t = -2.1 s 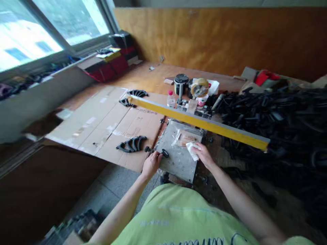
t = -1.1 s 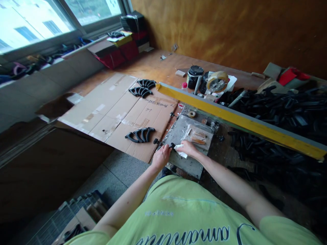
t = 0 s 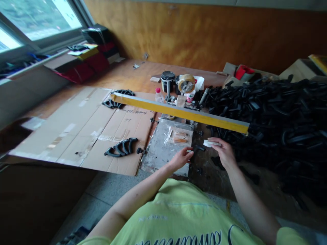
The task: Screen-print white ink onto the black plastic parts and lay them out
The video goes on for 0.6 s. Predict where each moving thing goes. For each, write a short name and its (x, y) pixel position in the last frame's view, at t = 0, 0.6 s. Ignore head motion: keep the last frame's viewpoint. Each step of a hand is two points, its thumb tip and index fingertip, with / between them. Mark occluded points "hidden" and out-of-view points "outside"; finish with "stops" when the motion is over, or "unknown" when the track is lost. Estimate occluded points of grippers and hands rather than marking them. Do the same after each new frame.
crumpled white wiping tissue: (211, 144) (184, 145)
left hand: (193, 152)/(193, 151) (183, 150)/(181, 151)
right hand: (209, 144)/(209, 142) (193, 143)/(189, 140)

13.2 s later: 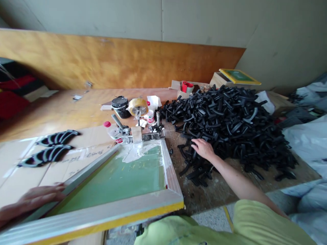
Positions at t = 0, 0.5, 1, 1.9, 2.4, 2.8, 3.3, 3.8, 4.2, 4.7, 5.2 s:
screen-printing frame with yellow edge: hidden (109, 194) (59, 205) (69, 220) (110, 206) (123, 202) stops
black curved plastic handle: hidden (204, 141) (173, 159) hidden hidden hidden hidden hidden hidden hidden hidden
small wooden squeegee: (137, 135) (137, 135) (137, 135) (137, 135) (137, 135) (147, 148) (135, 153) (126, 158) (131, 158) (124, 182) (112, 167)
right hand: (194, 145)/(192, 140) (201, 142)/(203, 138) (172, 158)/(174, 148) (142, 182)/(138, 172) (139, 148)/(135, 136) (144, 151)/(145, 149) (136, 154)/(137, 153) (131, 155)/(135, 152) (138, 154)/(138, 152) (140, 174)/(138, 175) (132, 162)/(129, 155)

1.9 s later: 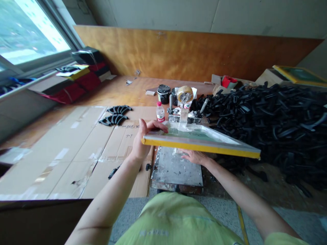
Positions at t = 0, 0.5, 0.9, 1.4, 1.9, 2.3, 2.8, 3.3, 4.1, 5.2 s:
screen-printing frame with yellow edge: (197, 138) (186, 153) (181, 159) (181, 159) (181, 159) (181, 159) (181, 159) (181, 159) (204, 125) (215, 121)
black curved plastic handle: hidden hidden hidden hidden hidden hidden hidden hidden (186, 145) (160, 163)
small wooden squeegee: (184, 116) (184, 116) (191, 129) (183, 130) (180, 131) (183, 132) (185, 146) (181, 131) (185, 113) (185, 113)
right hand: (184, 155)/(181, 147) (188, 127)/(186, 115) (190, 130)/(190, 129) (183, 132)/(183, 131) (180, 131)/(182, 129) (184, 132)/(183, 131) (186, 147)/(184, 147) (181, 136)/(179, 130) (191, 147)/(189, 143) (213, 144)/(212, 142)

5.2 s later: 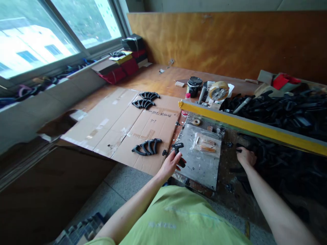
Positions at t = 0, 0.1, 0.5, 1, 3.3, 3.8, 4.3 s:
black curved plastic handle: (178, 152) (177, 153) (177, 153) (149, 156) hidden hidden (183, 159)
black curved plastic handle: (240, 151) (240, 151) (219, 144) (204, 142) hidden hidden hidden
folded white tissue sheet: hidden hidden hidden hidden (240, 88) (271, 96) (253, 154)
left hand: (182, 152)/(182, 157) (180, 152)/(180, 157) (180, 153)/(180, 157) (151, 153)/(151, 157) unknown
right hand: (237, 152)/(237, 149) (237, 151)/(237, 148) (220, 148)/(217, 143) (206, 145)/(202, 142) (245, 85)/(242, 84) (285, 88)/(282, 83) (252, 143)/(248, 138)

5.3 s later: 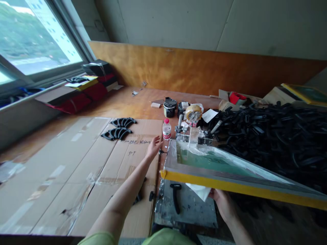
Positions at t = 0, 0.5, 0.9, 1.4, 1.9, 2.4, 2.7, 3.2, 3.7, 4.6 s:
folded white tissue sheet: (200, 191) (210, 203) (204, 187) (202, 199) (203, 198) (195, 187) (193, 192) (200, 209) (201, 188) (175, 183)
clear plastic bottle with red cap: (167, 130) (170, 143) (175, 161) (185, 194) (186, 193) (175, 182) (151, 164) (166, 126) (171, 129) (171, 129)
right hand: (210, 184)/(206, 179) (213, 191)/(212, 190) (210, 186)/(206, 179) (207, 194)/(200, 185) (211, 193)/(203, 188) (205, 182)/(198, 178) (201, 185)/(197, 181) (203, 197)/(200, 194) (204, 194)/(200, 187) (183, 195)/(173, 188)

